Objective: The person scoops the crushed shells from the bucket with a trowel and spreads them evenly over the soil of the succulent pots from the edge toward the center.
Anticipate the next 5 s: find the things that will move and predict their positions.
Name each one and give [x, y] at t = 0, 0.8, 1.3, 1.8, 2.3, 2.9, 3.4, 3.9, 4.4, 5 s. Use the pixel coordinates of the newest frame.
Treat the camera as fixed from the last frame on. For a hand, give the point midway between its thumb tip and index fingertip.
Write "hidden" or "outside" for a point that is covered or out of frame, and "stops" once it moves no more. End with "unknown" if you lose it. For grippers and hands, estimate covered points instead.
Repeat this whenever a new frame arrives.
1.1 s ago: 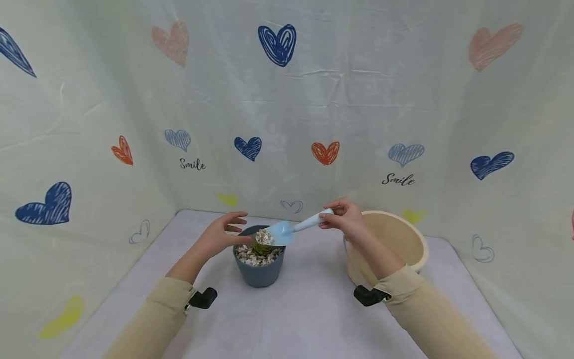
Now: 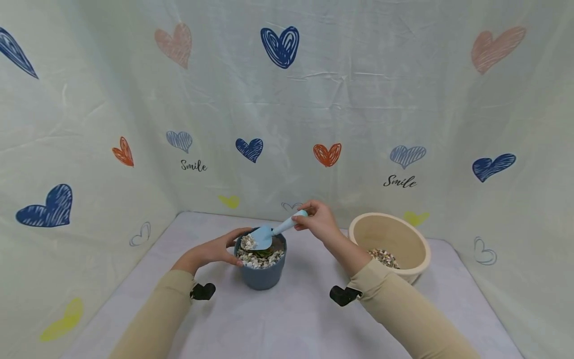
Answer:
light blue trowel: [275, 231] [274, 231] [275, 231] [275, 230] [274, 230] [275, 234] [292, 233] [337, 231] [387, 234] [407, 244]
left hand: [244, 247] [245, 249] [247, 250] [248, 251] [248, 253] [249, 254] [250, 252] [279, 238] [330, 245] [359, 247]
right hand: [291, 215] [289, 213] [289, 213] [286, 213] [283, 215] [284, 222] [305, 225] [363, 223] [421, 229] [434, 240]

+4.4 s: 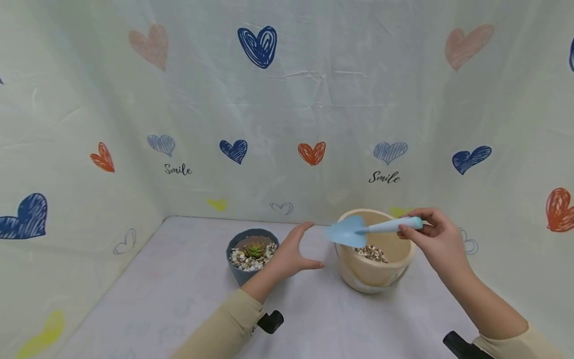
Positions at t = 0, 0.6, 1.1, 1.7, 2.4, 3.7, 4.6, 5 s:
light blue trowel: [370, 229] [392, 239] [386, 248] [382, 251] [384, 252] [383, 249] [387, 247] [387, 244]
left hand: [317, 243] [346, 244] [348, 239] [348, 239] [348, 240] [348, 239] [345, 241] [339, 238]
right hand: [403, 223] [417, 233] [401, 239] [395, 245] [391, 248] [402, 238] [417, 236] [420, 233]

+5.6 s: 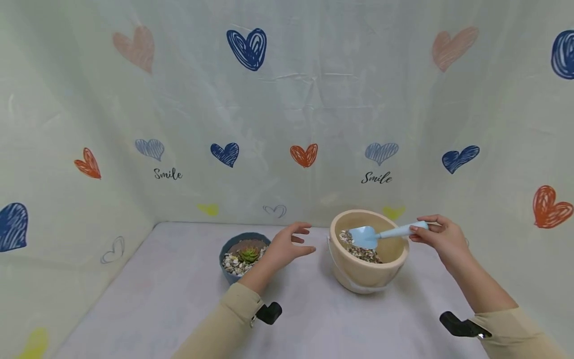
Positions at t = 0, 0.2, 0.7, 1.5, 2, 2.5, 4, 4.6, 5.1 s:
light blue trowel: [382, 235] [376, 230] [338, 226] [283, 231] [265, 232] [261, 232] [255, 232] [250, 237] [250, 239]
left hand: [311, 237] [301, 235] [274, 234] [229, 239] [222, 250] [231, 253] [231, 257] stops
right hand: [413, 225] [408, 220] [367, 214] [307, 214] [284, 214] [276, 213] [264, 214] [256, 224] [259, 228]

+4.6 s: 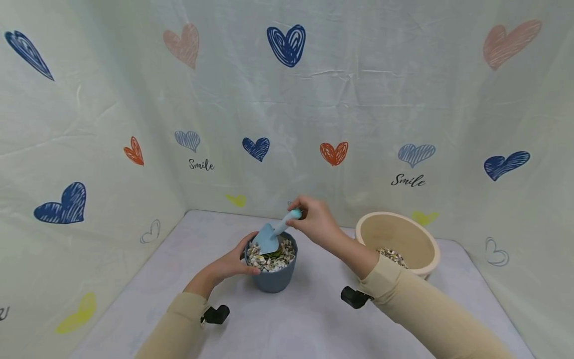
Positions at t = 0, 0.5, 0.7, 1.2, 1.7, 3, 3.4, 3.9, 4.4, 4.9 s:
light blue trowel: [277, 230] [278, 233] [283, 231] [318, 227] [368, 232] [418, 252] [414, 256] [408, 258] [406, 257] [404, 255]
left hand: [256, 251] [256, 252] [255, 253] [270, 241] [318, 240] [367, 243] [367, 242] unknown
right hand: [284, 218] [287, 223] [294, 222] [340, 220] [396, 229] [427, 246] [420, 251] [417, 253] [418, 250] [421, 246]

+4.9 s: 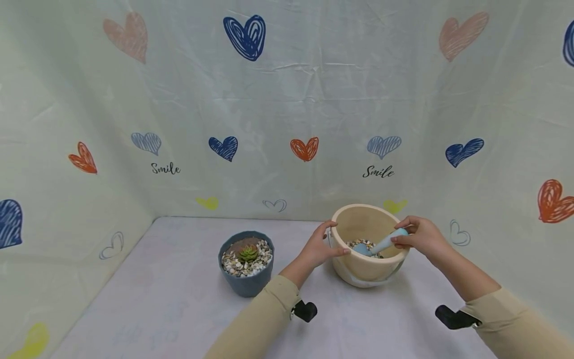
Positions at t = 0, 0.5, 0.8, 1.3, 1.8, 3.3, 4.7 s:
light blue trowel: [378, 246] [379, 245] [380, 245] [382, 245] [385, 239] [302, 228] [260, 233]
left hand: [342, 237] [342, 237] [341, 237] [336, 237] [322, 232] [225, 232] [231, 255]
right hand: [393, 236] [402, 235] [406, 235] [414, 236] [421, 230] [327, 215] [274, 214]

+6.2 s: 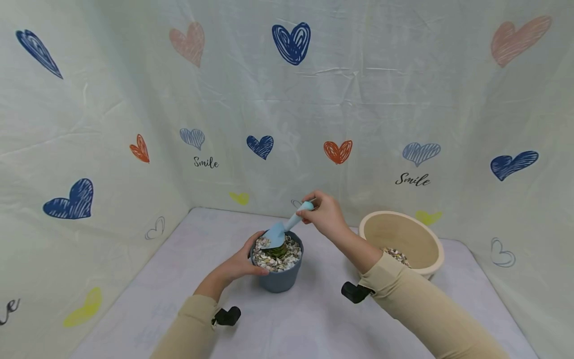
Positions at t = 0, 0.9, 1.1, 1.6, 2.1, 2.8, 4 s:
light blue trowel: [287, 226] [287, 228] [287, 228] [294, 227] [330, 229] [401, 227] [419, 255]
left hand: [263, 251] [266, 254] [266, 254] [265, 255] [284, 248] [341, 252] [373, 241]
right hand: [297, 208] [293, 210] [294, 211] [305, 211] [348, 217] [429, 217] [428, 248]

